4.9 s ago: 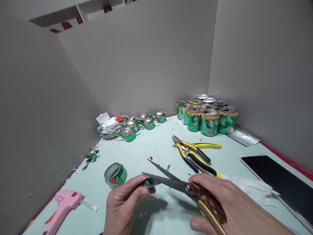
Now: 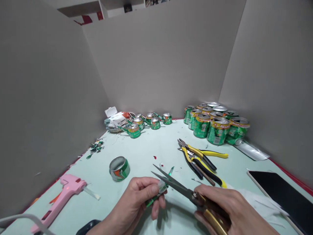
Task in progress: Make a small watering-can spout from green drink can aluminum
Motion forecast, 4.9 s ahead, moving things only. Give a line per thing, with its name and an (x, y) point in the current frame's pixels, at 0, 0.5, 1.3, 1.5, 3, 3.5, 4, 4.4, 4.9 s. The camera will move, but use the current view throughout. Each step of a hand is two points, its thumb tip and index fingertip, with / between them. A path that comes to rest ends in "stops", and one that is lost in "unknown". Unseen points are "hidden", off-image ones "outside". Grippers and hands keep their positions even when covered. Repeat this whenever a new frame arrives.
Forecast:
gold-handled scissors: (197, 198) (196, 197) (196, 184) (193, 187) (204, 183) stops
rolled green aluminum spout: (156, 195) (159, 193) (148, 184) (149, 189) (148, 183) (147, 183) (149, 187) (154, 186) (158, 194)
short open green can section: (119, 168) (119, 168) (119, 168) (119, 168) (119, 168) (119, 168) (119, 168) (119, 168) (130, 172)
left hand: (164, 183)/(164, 200) (164, 185)/(166, 201) (150, 172)/(153, 181) (153, 179)/(157, 183) (149, 182)/(155, 174) (154, 183)/(149, 189) (154, 183)/(148, 191) (121, 165)/(115, 146) (134, 181)/(134, 151)
right hand: (195, 205)/(198, 211) (194, 209)/(206, 219) (203, 198)/(197, 186) (189, 200)/(184, 190) (151, 191)/(152, 211) (145, 194)/(146, 206) (154, 187)/(154, 209) (161, 185)/(158, 201) (158, 190)/(164, 212)

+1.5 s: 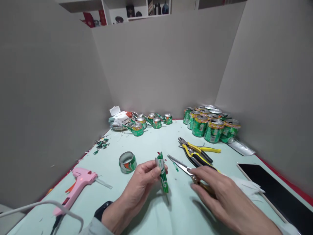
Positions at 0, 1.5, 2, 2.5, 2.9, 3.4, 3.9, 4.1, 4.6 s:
gold-handled scissors: (194, 176) (206, 171) stops
rolled green aluminum spout: (162, 173) (163, 167) (159, 169) (161, 173) (163, 173) (166, 180) (173, 180) (174, 180) (176, 178)
short open green can section: (128, 162) (128, 162) (128, 162) (128, 162) (128, 162) (138, 165) (147, 169) (148, 168) (151, 168)
left hand: (166, 166)/(168, 169) (163, 166)/(166, 162) (165, 168)/(161, 173) (165, 169)/(160, 176) (134, 157)/(127, 141) (144, 171)/(142, 146) (157, 182)/(151, 149) (158, 181)/(152, 149) (163, 182)/(157, 150)
right hand: (193, 184)/(187, 177) (166, 172)/(168, 186) (158, 177)/(158, 187) (164, 173)/(165, 190) (169, 173)/(167, 185) (166, 177)/(172, 194) (171, 179)/(186, 191) stops

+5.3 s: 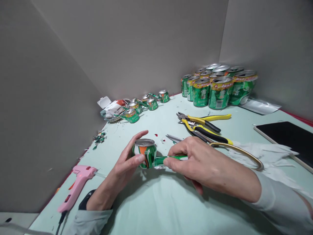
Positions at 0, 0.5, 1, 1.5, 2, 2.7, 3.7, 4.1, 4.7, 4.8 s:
rolled green aluminum spout: (168, 160) (169, 159) (168, 158) (167, 157) (168, 155) (165, 141) (154, 162) (157, 167) (161, 161) (160, 161)
short open green can section: (145, 153) (148, 151) (146, 149) (142, 148) (139, 148) (139, 147) stops
left hand: (146, 154)/(147, 132) (151, 157)/(149, 133) (153, 157)/(147, 132) (151, 157)/(144, 131) (150, 156)/(140, 131) (146, 150)/(139, 135) (153, 167)/(157, 171) (158, 171)/(160, 177) (159, 167)/(162, 171) (159, 166)/(163, 170)
right hand: (168, 160)/(180, 175) (169, 159)/(184, 173) (167, 158)/(184, 168) (165, 157)/(184, 165) (165, 157)/(185, 166) (164, 140)/(180, 159) (156, 166)/(154, 162) (159, 163)/(166, 172) (162, 158)/(167, 168) (162, 157)/(167, 168)

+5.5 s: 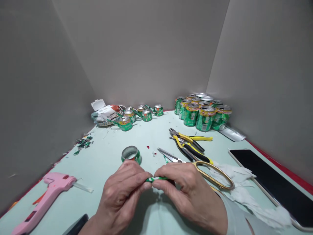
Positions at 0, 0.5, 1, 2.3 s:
rolled green aluminum spout: (156, 179) (146, 174) (147, 165) (144, 172)
left hand: (148, 182)/(156, 186) (148, 175)/(149, 164) (158, 169)/(158, 173) (146, 162)/(148, 175)
right hand: (153, 180)/(154, 189) (155, 172)/(159, 190) (154, 171)/(150, 180) (179, 163)/(179, 169)

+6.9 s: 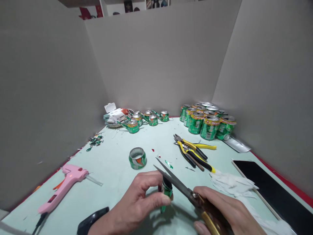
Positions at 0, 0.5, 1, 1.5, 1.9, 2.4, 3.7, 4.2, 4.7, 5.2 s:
gold-handled scissors: hidden hidden hidden (213, 227) (215, 215) (214, 233) (214, 211) (197, 183) (193, 174) (196, 172)
rolled green aluminum spout: (166, 192) (168, 194) (169, 202) (165, 232) (155, 226) outside (161, 225) (161, 188) (158, 178) (157, 174)
left hand: (175, 196)/(169, 205) (177, 198)/(173, 206) (179, 209)/(176, 219) outside outside outside outside (170, 192)/(162, 196) (165, 179)/(162, 180) (163, 174)/(162, 176)

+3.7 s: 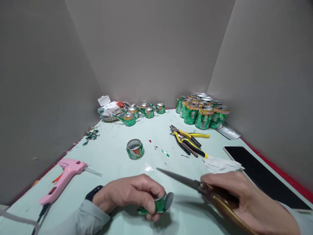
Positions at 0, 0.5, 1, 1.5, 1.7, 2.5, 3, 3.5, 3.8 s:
gold-handled scissors: (205, 189) (191, 168) (187, 160) (190, 158) stops
rolled green aluminum spout: (157, 204) (157, 173) (154, 165) (153, 162) (148, 157) (156, 165) (162, 171) (159, 155) (154, 157)
left hand: (159, 212)/(153, 217) (165, 176)/(158, 180) (161, 165)/(158, 167) (159, 161)/(158, 163) (155, 158)/(155, 158) (159, 159)/(162, 167) (167, 169)/(168, 178) (162, 159)/(159, 154) (162, 157)/(161, 161)
right hand: (205, 191)/(206, 199) (199, 177)/(197, 177) (193, 166)/(191, 163) (158, 170)/(153, 175) (155, 165)/(154, 172) (164, 161)/(167, 176) (167, 167)/(163, 165) (167, 154)/(170, 155) (160, 159)/(165, 161)

